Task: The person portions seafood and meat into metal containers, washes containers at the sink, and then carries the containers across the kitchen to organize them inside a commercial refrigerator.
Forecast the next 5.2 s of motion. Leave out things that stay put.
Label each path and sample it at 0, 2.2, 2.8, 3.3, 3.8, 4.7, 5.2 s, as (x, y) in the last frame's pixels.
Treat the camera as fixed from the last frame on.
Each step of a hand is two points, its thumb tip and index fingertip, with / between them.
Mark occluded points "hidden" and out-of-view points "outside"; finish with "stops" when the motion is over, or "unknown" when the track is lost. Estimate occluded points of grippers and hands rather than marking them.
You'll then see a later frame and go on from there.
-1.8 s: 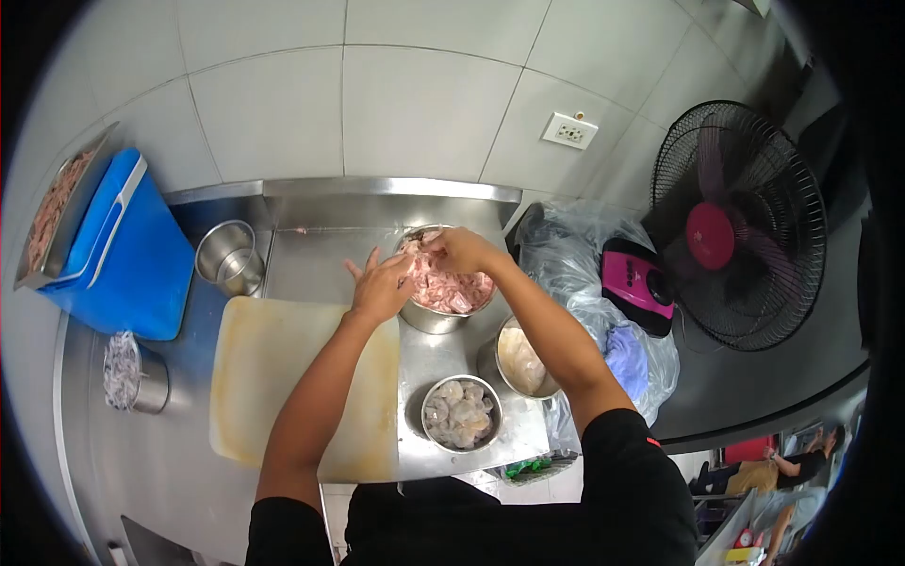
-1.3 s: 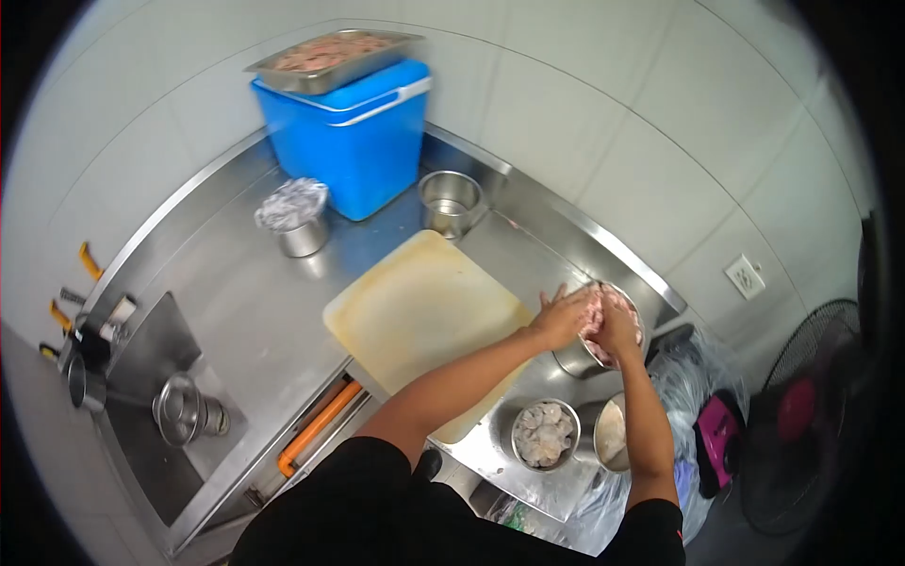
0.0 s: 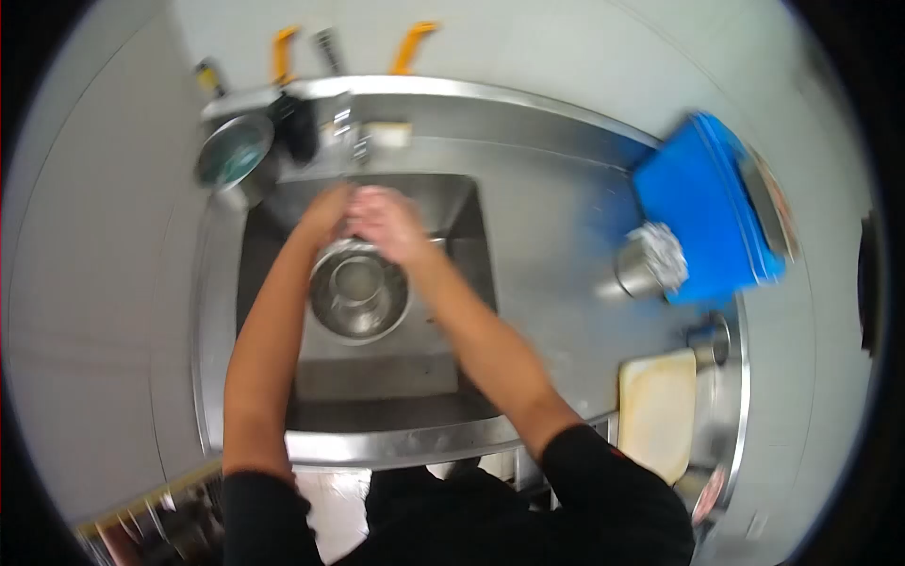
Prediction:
left hand: (352, 190)/(360, 195) (534, 208)/(537, 179) (649, 521)/(646, 515) (657, 530)/(649, 528) (652, 526)/(648, 525) unknown
right hand: (371, 197)/(362, 190) outside (698, 510)/(699, 511) (697, 510)/(698, 510) (710, 517)/(713, 519) unknown

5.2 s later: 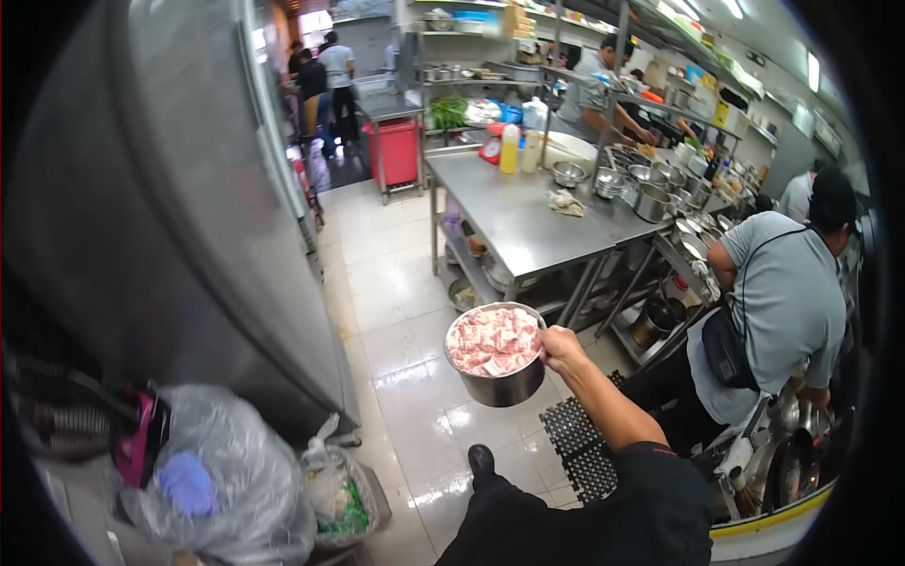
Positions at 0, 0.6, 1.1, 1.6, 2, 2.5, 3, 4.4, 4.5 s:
large steel pot of sliced red meat: hidden (557, 239) (550, 219) stops
small steel container of shrimp: hidden (398, 330) (458, 208) (486, 174) (486, 174) hidden hidden hidden hidden
solid gray refrigerator door: (170, 226) (170, 226) (170, 226) (174, 229) (177, 232) (177, 252) (194, 219) (303, 158) (330, 147)

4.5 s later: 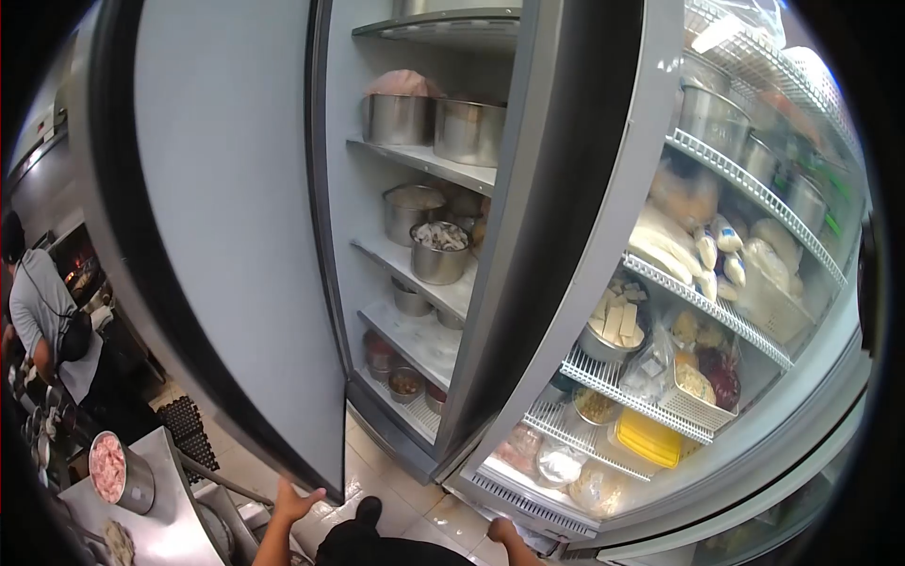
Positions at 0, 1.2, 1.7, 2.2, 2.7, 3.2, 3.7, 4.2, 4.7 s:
solid gray refrigerator door: (226, 241) (236, 171) stops
small steel container of gray-white squid pieces: (440, 252) (440, 252) (440, 252) (440, 252) (440, 252) (438, 252) (436, 247) (303, 322) (171, 508)

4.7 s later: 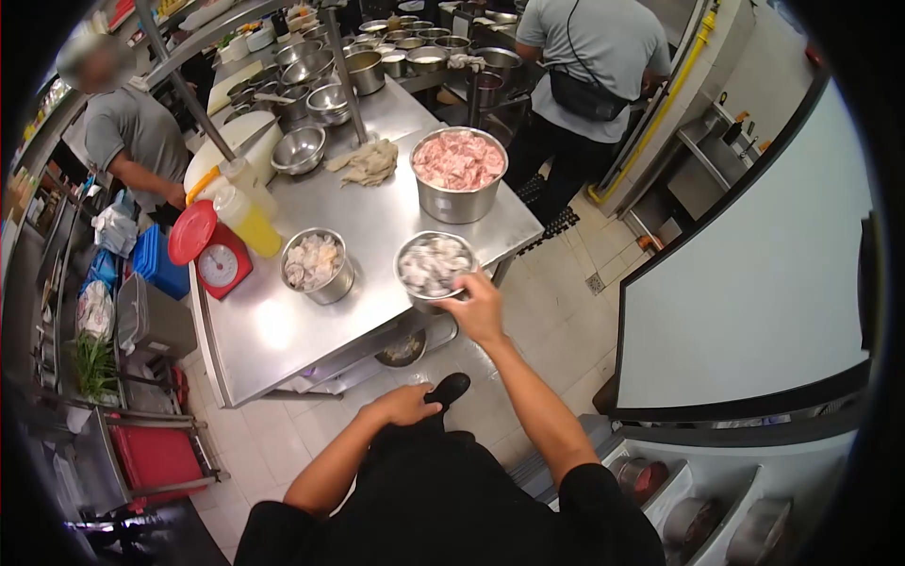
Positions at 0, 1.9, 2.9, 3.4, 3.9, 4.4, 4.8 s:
small steel container of gray-white squid pieces: (436, 270) hidden hidden hidden hidden (373, 224) (373, 224)
large steel pot of pale seafood in liquid: hidden hidden hidden hidden hidden (746, 427) (552, 306)
left hand: (444, 410)/(435, 388) (603, 453)/(603, 460) (660, 541)/(663, 555) unknown

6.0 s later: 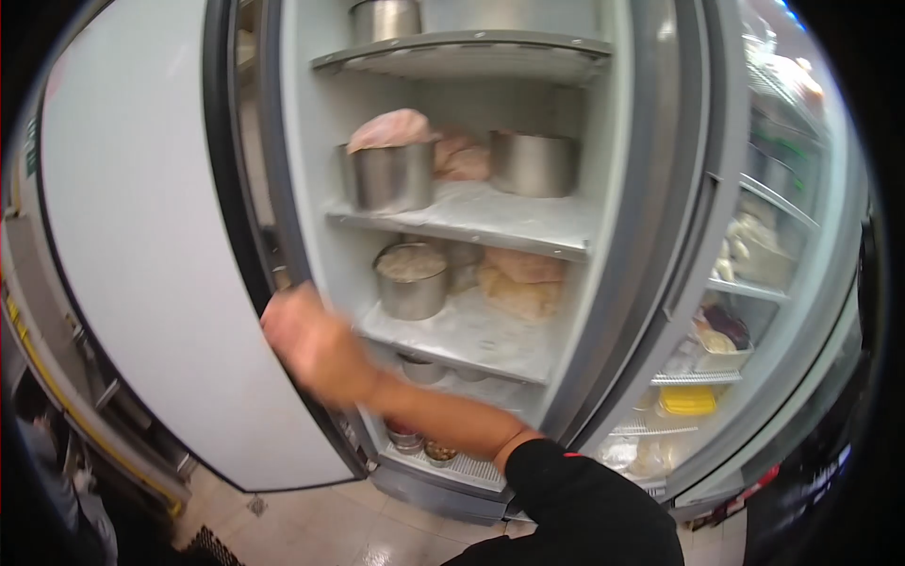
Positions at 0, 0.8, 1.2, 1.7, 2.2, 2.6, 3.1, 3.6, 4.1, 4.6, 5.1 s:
large steel pot of finely cut pink meat: (533, 164) (520, 162) (518, 162) (516, 157) (513, 160) (506, 118) (408, 288) (466, 336) (501, 313) stops
left hand: outside (368, 527)/(368, 522) (399, 512)/(402, 502) (425, 249)/(439, 238) (488, 164)/(503, 167) (471, 124)/(494, 127) (372, 373)/(377, 344) (442, 382)/(444, 374) (469, 343)/(470, 355) (544, 193)/(539, 182) (513, 161)/(505, 156)
right hand: (276, 340)/(276, 329) (522, 155)/(538, 144) (518, 139)/(548, 139) (513, 126)/(543, 125) (506, 127)/(534, 130) (503, 76)/(542, 85) (450, 326)/(478, 311) (476, 351)/(501, 342) (522, 329)/(545, 310) (517, 452)/(517, 439) (467, 481)/(466, 474)

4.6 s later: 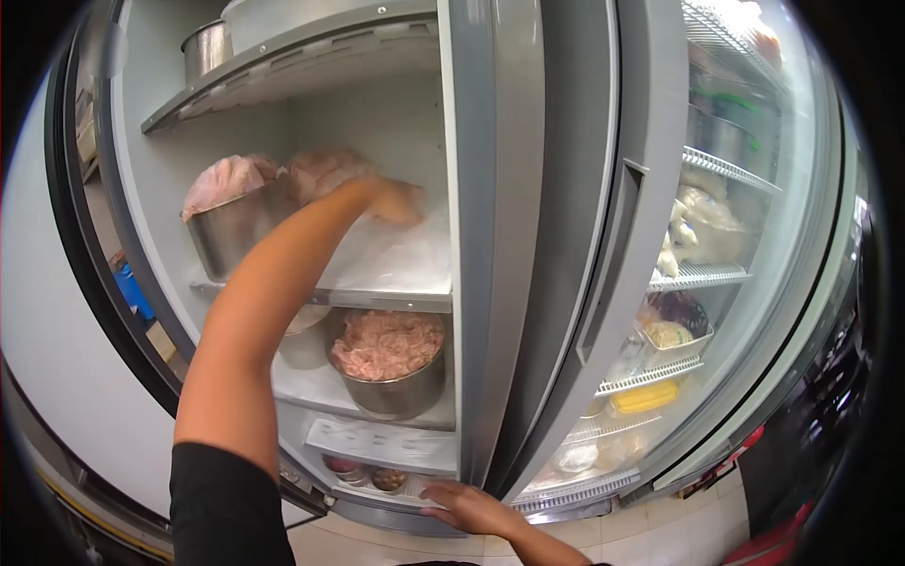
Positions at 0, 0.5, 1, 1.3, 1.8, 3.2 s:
left hand: (417, 210)/(414, 195) (356, 188)/(350, 182) outside outside outside outside
right hand: (427, 511)/(427, 495) (390, 534)/(389, 526) outside unknown

